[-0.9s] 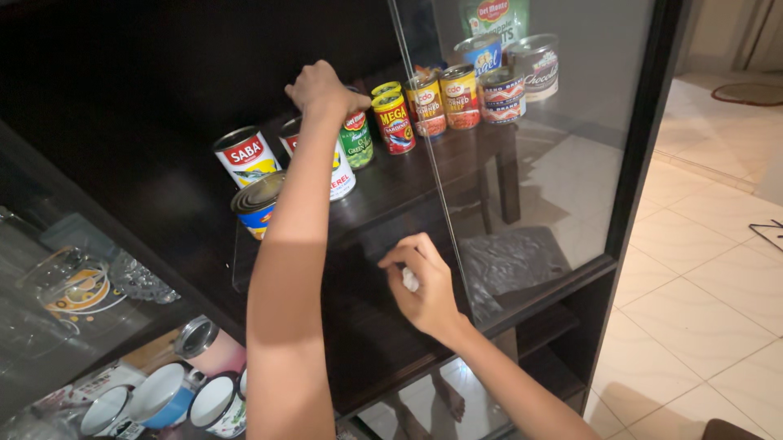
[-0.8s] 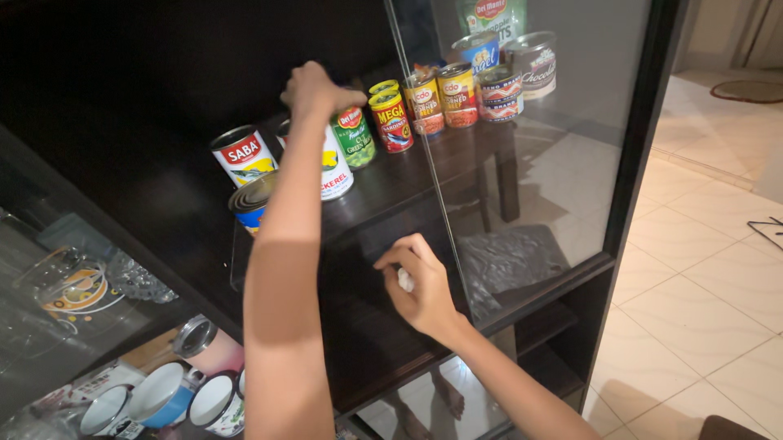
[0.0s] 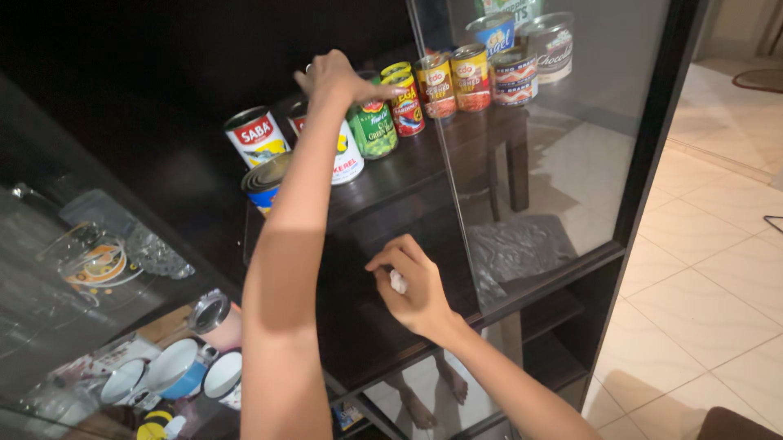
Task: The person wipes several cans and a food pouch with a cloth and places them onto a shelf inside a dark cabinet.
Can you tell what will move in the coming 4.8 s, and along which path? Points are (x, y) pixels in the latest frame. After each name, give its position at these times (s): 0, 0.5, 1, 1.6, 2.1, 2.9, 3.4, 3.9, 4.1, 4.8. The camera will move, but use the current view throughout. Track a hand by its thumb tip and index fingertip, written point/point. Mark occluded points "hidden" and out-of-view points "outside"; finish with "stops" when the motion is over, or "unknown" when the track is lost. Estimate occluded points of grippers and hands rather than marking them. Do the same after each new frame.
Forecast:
green Del Monte green beans can: (371, 120) (370, 108) (376, 105) stops
red and white Saba mackerel can: (258, 143) (258, 143) (258, 143) (275, 135) (285, 118) (277, 126) (279, 126) (276, 131) (279, 136) (274, 121)
red and white Saba mackerel can: (338, 145) (338, 145) (338, 145) (338, 145) (338, 145) (338, 145) (338, 145) (321, 123) stops
short blue and yellow CDO can: (269, 186) (269, 186) (269, 186) (269, 186) (269, 186) (269, 186) (269, 186) (269, 186) (269, 186) (284, 176)
small crumpled white cloth: (398, 281) (400, 286) (405, 288) (412, 283) (406, 281) (347, 230) (313, 200) hidden hidden hidden
left hand: (400, 91)/(345, 82) (374, 82)/(334, 82) (303, 44)/(276, 64) (287, 113)/(253, 121) (295, 105)/(272, 103) (297, 128)/(268, 129) (297, 144)/(272, 136) (288, 124)/(252, 120) (287, 108)/(258, 122) (301, 179)/(261, 157)
right hand: (382, 275)/(374, 267) (384, 279)/(377, 272) (387, 277)/(382, 266) (393, 274)/(390, 264) (388, 274)/(383, 262) (295, 206)/(311, 157) (293, 208)/(290, 152) (325, 176)/(345, 80) (327, 175)/(344, 83) (328, 173)/(332, 89)

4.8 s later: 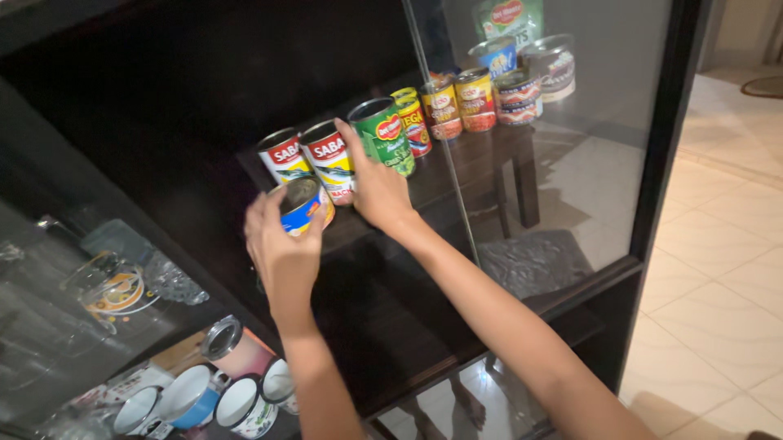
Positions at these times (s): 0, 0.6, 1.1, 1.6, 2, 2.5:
green Del Monte green beans can: (383, 138) (379, 138) (372, 135) (367, 132) (374, 131) (374, 131)
short blue and yellow CDO can: (301, 208) (300, 213) (300, 213) (300, 213) (308, 204) (291, 195)
small crumpled white cloth: hidden (373, 184) (377, 212) (382, 243) (385, 272) (434, 368)
left hand: (317, 206)/(279, 186) (348, 145)/(324, 126) (348, 145)/(322, 128) (350, 146)/(318, 127) (329, 211)/(288, 180) (305, 204)/(254, 179)
right hand: (342, 197)/(345, 119) (358, 187)/(386, 120) (374, 167)/(397, 126) (371, 162)/(389, 128) (367, 258)/(371, 253) (409, 353)/(410, 347)

